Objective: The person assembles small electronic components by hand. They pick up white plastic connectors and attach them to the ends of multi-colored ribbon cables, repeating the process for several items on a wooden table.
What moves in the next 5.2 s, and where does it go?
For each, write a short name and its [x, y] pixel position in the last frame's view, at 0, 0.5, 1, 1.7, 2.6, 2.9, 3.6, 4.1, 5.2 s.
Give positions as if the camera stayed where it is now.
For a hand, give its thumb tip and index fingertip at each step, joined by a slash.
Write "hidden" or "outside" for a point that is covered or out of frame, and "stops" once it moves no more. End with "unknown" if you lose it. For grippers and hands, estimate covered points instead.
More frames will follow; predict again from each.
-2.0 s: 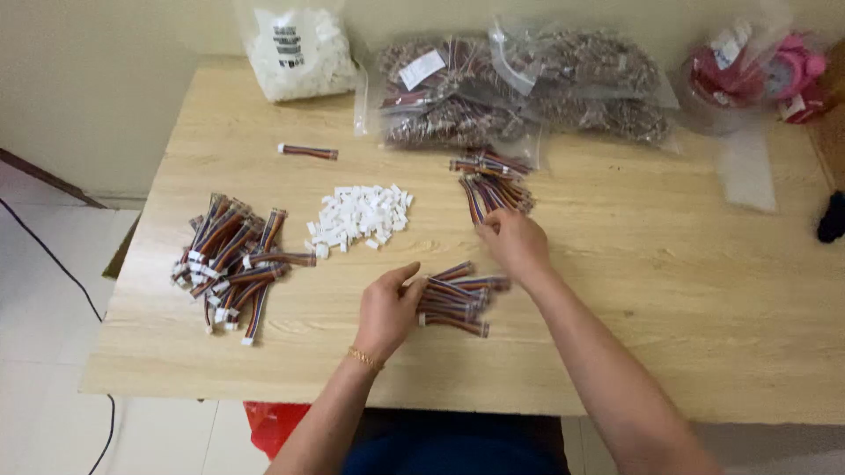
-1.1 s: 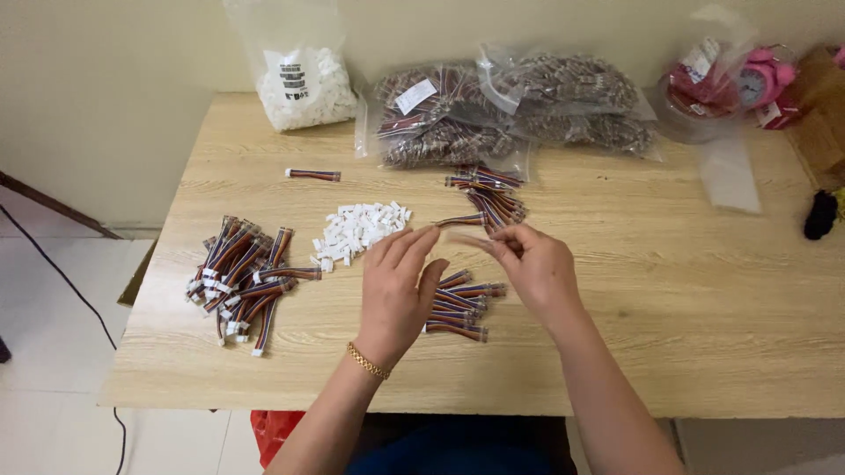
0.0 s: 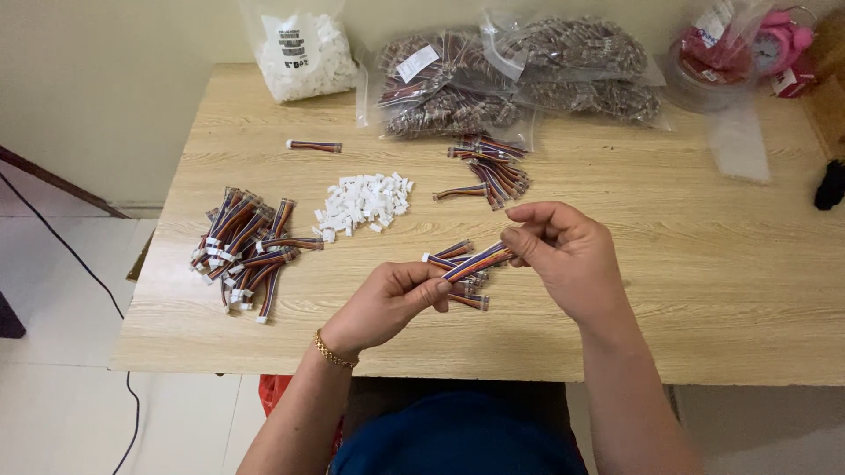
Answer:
multi-colored ribbon cable: [475, 264] [476, 281] [472, 267] [468, 270] [462, 282] [463, 283] [452, 280] [450, 274] [452, 264]
left hand: [447, 281]/[457, 290] [444, 291]/[450, 301] [449, 270]/[437, 231] [473, 290]/[474, 293] [458, 268]/[462, 263] [456, 265]/[459, 266] [438, 268]/[439, 272] [385, 256]/[393, 232] [382, 251]/[378, 219]
right hand: [504, 231]/[512, 214] [497, 287]/[489, 283] [460, 263]/[462, 275] [457, 251]/[454, 258] [446, 275]/[442, 283] [445, 275]/[443, 285] [448, 280]/[442, 284] [438, 262]/[439, 271] [440, 249]/[439, 261]

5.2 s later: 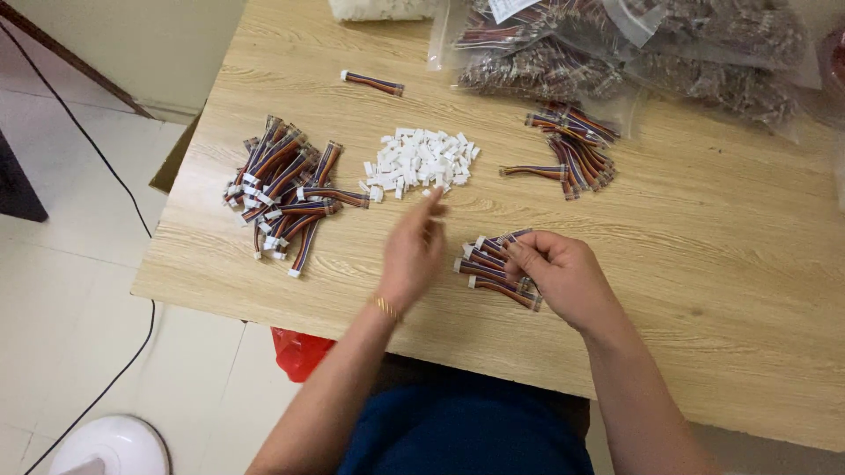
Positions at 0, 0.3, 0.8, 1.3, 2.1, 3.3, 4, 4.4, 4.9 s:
multi-colored ribbon cable: [520, 261] [520, 261] [531, 270] [527, 294] [519, 296] stops
white plastic connector: hidden hidden hidden [486, 260] [495, 275] stops
left hand: [437, 226]/[440, 189] [436, 197]/[437, 185] [432, 214]/[433, 198] [489, 269]/[492, 246] [488, 276]/[500, 258] stops
right hand: [510, 243]/[505, 254] [510, 244]/[505, 255] [522, 255]/[515, 266] [523, 287]/[517, 299] [522, 295]/[518, 313] stops

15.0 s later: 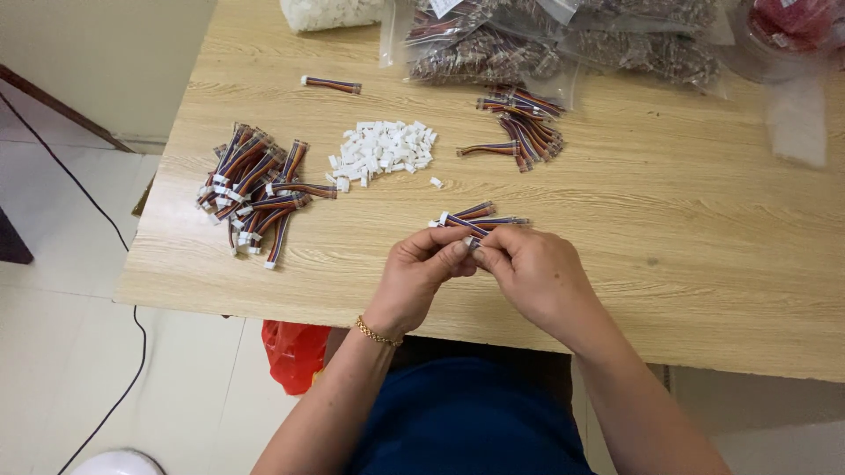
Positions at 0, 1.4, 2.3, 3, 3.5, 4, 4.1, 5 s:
right hand: [478, 251]/[484, 259] [491, 248]/[494, 258] [481, 250]/[481, 258] [479, 250]/[476, 250] [477, 246]/[472, 244] [483, 244]/[481, 248] stops

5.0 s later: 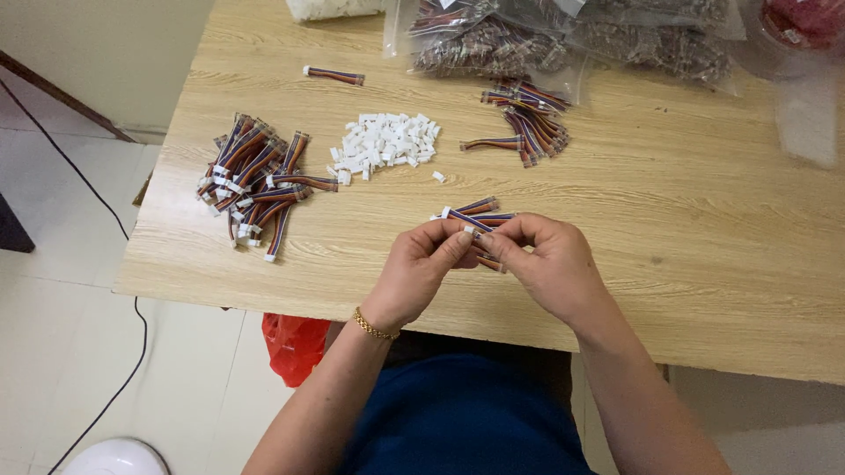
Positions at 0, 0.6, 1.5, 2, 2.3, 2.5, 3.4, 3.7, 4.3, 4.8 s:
right hand: [489, 240]/[488, 242] [489, 249]/[490, 245] [480, 245]/[476, 249] [483, 238]/[477, 241] [484, 240]/[481, 242] [480, 240]/[476, 242] [479, 245]/[473, 259] [483, 236]/[477, 243] [476, 241]/[472, 250] [480, 233]/[480, 243]

